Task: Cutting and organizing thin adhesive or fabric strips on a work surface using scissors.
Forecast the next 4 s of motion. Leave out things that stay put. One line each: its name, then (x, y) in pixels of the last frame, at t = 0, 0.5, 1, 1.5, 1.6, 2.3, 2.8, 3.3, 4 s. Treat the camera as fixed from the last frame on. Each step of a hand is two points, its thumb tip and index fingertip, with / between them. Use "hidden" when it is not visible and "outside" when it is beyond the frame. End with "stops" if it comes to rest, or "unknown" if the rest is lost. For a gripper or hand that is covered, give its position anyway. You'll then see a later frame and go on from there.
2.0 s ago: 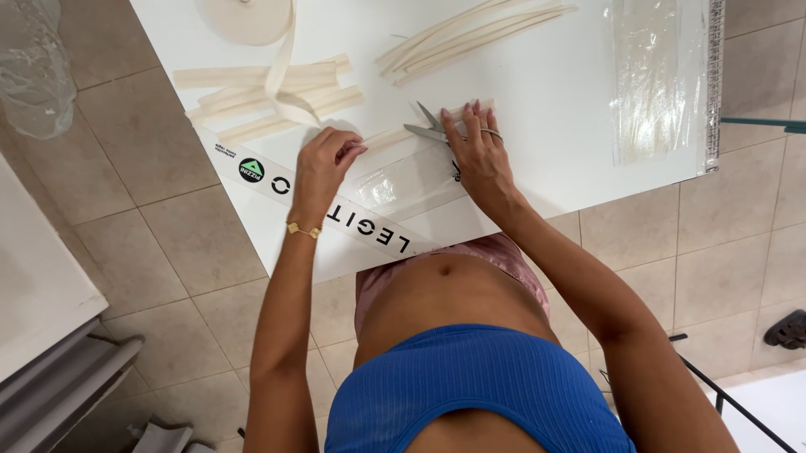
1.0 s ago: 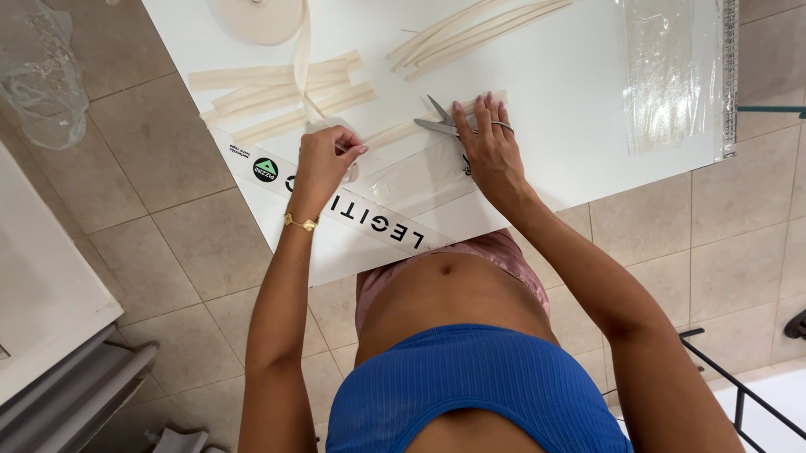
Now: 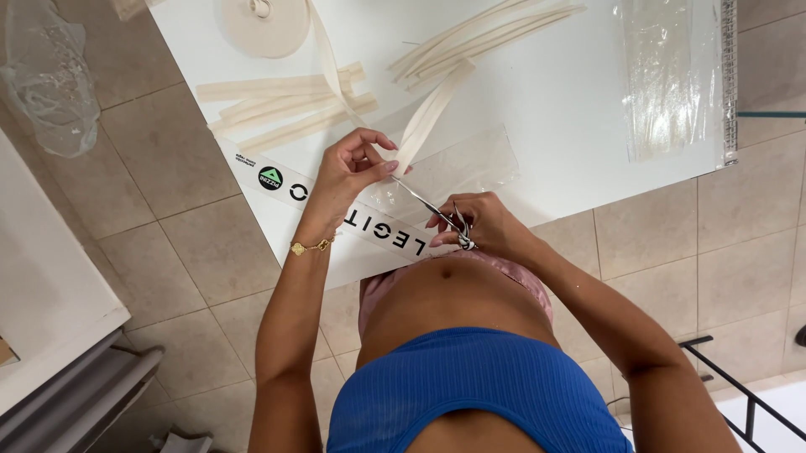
metal scissors: (443, 216) (449, 215) (448, 215) (455, 218) (454, 217) (440, 220) (543, 112) (505, 43) (616, 43)
cream fabric strip: (429, 112) (431, 117) (431, 121) (443, 115) (445, 115) (439, 113) (413, 136) (410, 137) (433, 120)
cream tape roll with loose tail: (327, 60) (328, 57) (327, 57) (329, 58) (328, 56) (331, 55) (290, 73) (275, 89) (275, 89)
left hand: (399, 167)/(392, 146) (398, 163)/(391, 148) (405, 168)/(402, 151) (411, 167)/(413, 178) (409, 168)/(414, 176) (405, 184)/(410, 191) (347, 174)/(346, 163) (486, 150)/(473, 104) (485, 67)/(478, 40)
right hand: (431, 246)/(435, 230) (440, 248)/(445, 231) (440, 242)/(446, 229) (438, 242)/(444, 233) (436, 243)/(442, 233) (421, 241)/(434, 233) (513, 121)/(518, 114) (478, 63)/(495, 62) (569, 66)/(581, 71)

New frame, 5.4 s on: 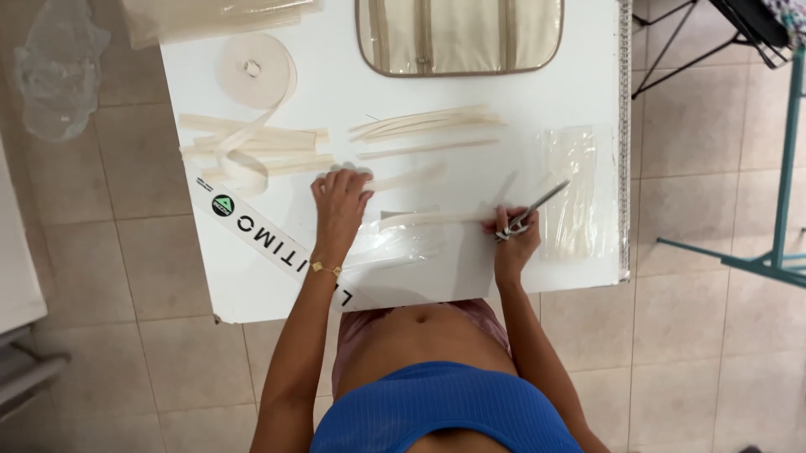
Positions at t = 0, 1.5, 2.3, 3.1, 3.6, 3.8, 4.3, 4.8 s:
metal scissors: (523, 216) (486, 233) (467, 233) stops
clear plastic sheet: (422, 239) (394, 268) (357, 255) stops
cream fabric strip: (401, 177) (430, 170) stops
cream fabric strip: (431, 218) (372, 224) stops
cream tape roll with loose tail: (252, 126) (252, 126) (200, 126) (245, 127) (245, 126) (247, 125) (251, 126) (257, 127)
left hand: (373, 190)/(371, 176) (348, 279)/(353, 272) (267, 231)/(268, 230) (204, 272)/(205, 242) (257, 241)/(251, 245) (260, 243)/(254, 246) (261, 234)/(253, 236) (266, 237)/(260, 237)
right hand: (501, 203)/(509, 212) (465, 239)/(484, 224) (382, 266)/(398, 226) (291, 274)/(283, 270) (389, 124)/(385, 125) (394, 119)/(391, 115) (391, 131)/(392, 116) (396, 155)/(391, 146)

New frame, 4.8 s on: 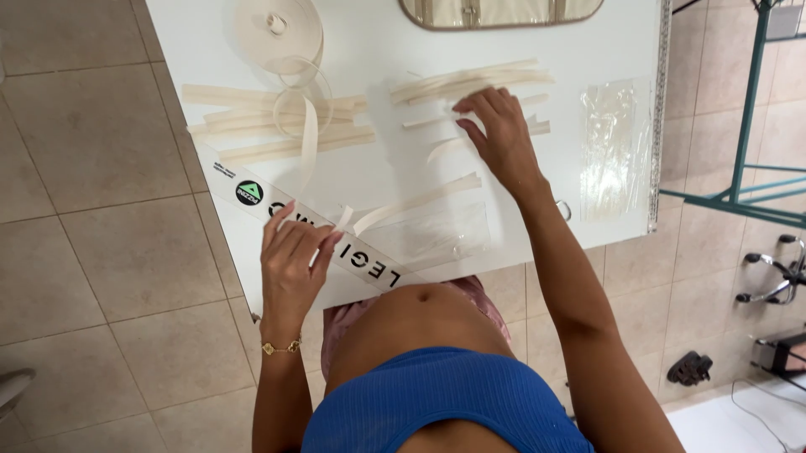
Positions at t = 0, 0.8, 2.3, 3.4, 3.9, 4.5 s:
metal scissors: (560, 208) (560, 208) (560, 208) (549, 196) (408, 304) (383, 320)
cream tape roll with loose tail: (304, 101) (322, 110) (285, 117) (292, 107) (301, 109) (308, 123)
left hand: (338, 229)/(332, 230) (376, 246)/(367, 258) (349, 239)/(345, 242) (355, 240)/(351, 242) (355, 249)/(356, 253) (355, 263)/(354, 264)
right hand: (457, 123)/(454, 113) (473, 214)/(474, 210) (482, 211)/(495, 205) (554, 223)/(559, 206) (390, 330)/(394, 321) (349, 320)/(359, 308)

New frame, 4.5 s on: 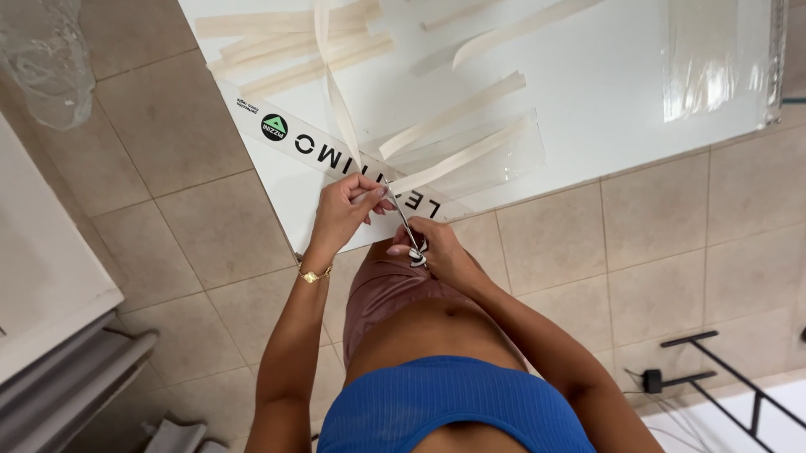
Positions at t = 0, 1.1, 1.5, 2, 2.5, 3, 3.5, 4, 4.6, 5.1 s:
metal scissors: (411, 235) (430, 230) (597, 120) (564, 133) (680, 107) outside outside (775, 6) outside outside
clear plastic sheet: (472, 157) (472, 157) (472, 157) (494, 137) (624, 91) (775, 37) (719, 18) stops
curled cream fabric strip: (460, 156) (480, 156) (480, 156) (480, 156) (480, 156) (480, 156) (480, 156) (480, 156) outside (571, 137)
cream tape roll with loose tail: (324, 44) (311, 7) outside outside stops
left hand: (386, 190)/(386, 193) (307, 99)/(310, 100) (319, 39)/outside (509, 190)/(518, 173) (592, 194)/(602, 180) (758, 175)/(786, 153) (664, 199)/(682, 191) (648, 192)/(667, 185) (489, 129)/(467, 92) (573, 134)/(597, 101)
right hand: (388, 254)/(398, 242) (408, 234)/(426, 225) (587, 162)/(604, 114) (554, 171)/(553, 129) (617, 141)/(636, 128) outside (754, 45)/(781, 30) (728, 48)/outside (568, 39)/(586, 32) (595, 122)/(603, 114)

